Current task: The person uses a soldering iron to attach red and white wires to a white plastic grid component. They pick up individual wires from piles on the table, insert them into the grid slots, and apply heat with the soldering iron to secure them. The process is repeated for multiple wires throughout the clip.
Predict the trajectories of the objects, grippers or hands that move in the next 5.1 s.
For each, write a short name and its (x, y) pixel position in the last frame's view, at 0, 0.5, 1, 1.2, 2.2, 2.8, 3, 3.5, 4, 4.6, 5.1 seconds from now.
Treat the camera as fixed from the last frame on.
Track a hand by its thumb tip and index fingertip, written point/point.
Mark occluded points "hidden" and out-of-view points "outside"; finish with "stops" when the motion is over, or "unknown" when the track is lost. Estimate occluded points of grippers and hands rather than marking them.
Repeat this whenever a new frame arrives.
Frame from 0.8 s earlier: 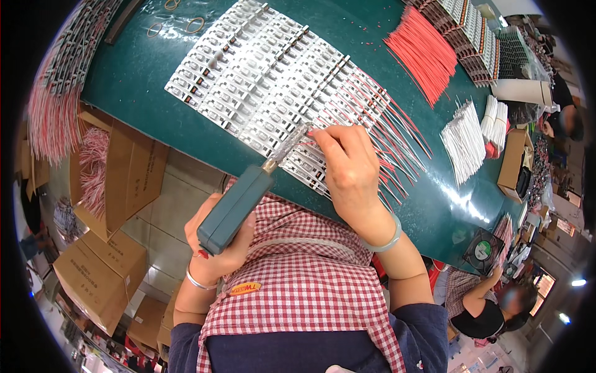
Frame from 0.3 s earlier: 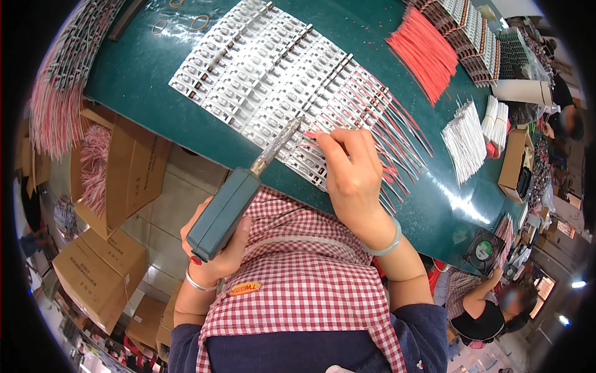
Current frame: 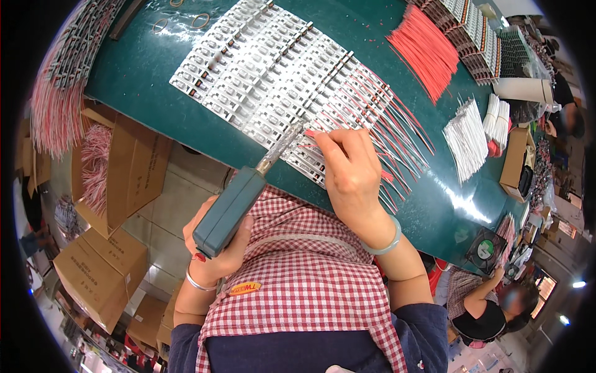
teal soldering iron gun: (241, 193) (246, 193) (241, 193) (241, 193) (240, 195) (233, 200) (239, 200) (243, 199) (232, 203) (235, 205) (240, 205)
small bunch of red wires: (315, 146) (315, 147) (317, 146) (317, 145) (314, 146) (309, 153) (307, 155) (308, 154) (308, 152) (303, 161) (302, 162)
left hand: (247, 222)/(239, 207) (250, 221)/(242, 207) (246, 222)/(239, 207) (246, 222)/(240, 205) (246, 223)/(238, 208) (240, 229)/(232, 211) (242, 228)/(235, 213) (244, 226)/(238, 213) (241, 230)/(233, 214) (240, 231)/(232, 217) (240, 231)/(234, 219)
right hand: (328, 152)/(321, 133) (329, 152)/(322, 132) (329, 152)/(323, 133) (330, 152)/(323, 134) (324, 150)/(321, 135) (320, 160)/(318, 141) (319, 161)/(316, 140) (320, 160)/(316, 141) (320, 157)/(318, 140) (314, 165)/(311, 147) (314, 163)/(311, 147)

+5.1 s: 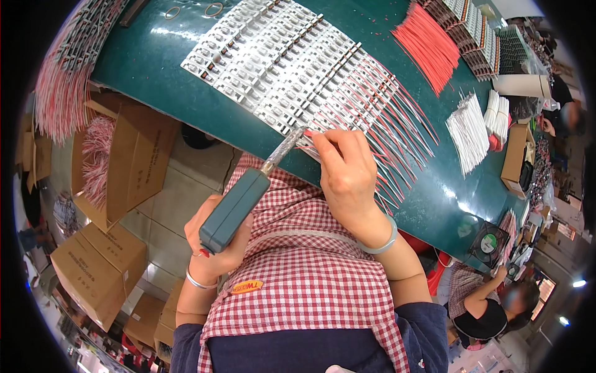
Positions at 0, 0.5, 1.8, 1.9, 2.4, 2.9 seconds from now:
teal soldering iron gun: (246, 192) hidden (244, 200) (239, 202) (222, 202) (201, 190)
small bunch of red wires: (310, 148) (310, 148) (305, 154) (305, 154) (307, 156) (277, 127)

